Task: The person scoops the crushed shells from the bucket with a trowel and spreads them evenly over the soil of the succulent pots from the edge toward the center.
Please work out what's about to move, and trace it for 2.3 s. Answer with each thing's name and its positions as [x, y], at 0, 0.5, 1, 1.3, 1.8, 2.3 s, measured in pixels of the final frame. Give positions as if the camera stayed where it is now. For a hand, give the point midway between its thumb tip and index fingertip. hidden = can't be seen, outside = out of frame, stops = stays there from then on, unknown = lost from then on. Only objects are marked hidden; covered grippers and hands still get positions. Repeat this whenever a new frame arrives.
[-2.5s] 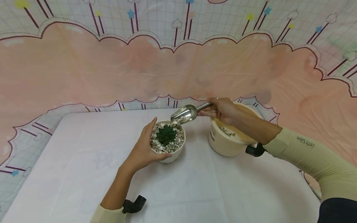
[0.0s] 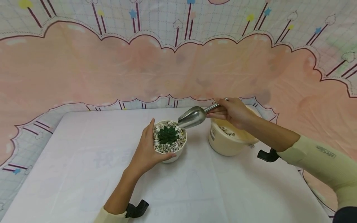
metal scoop trowel: [195, 116] [208, 112] [245, 100] [239, 121] [232, 132] [232, 132]
right hand: [210, 103] [224, 98] [264, 84] [246, 99] [228, 115] [227, 116]

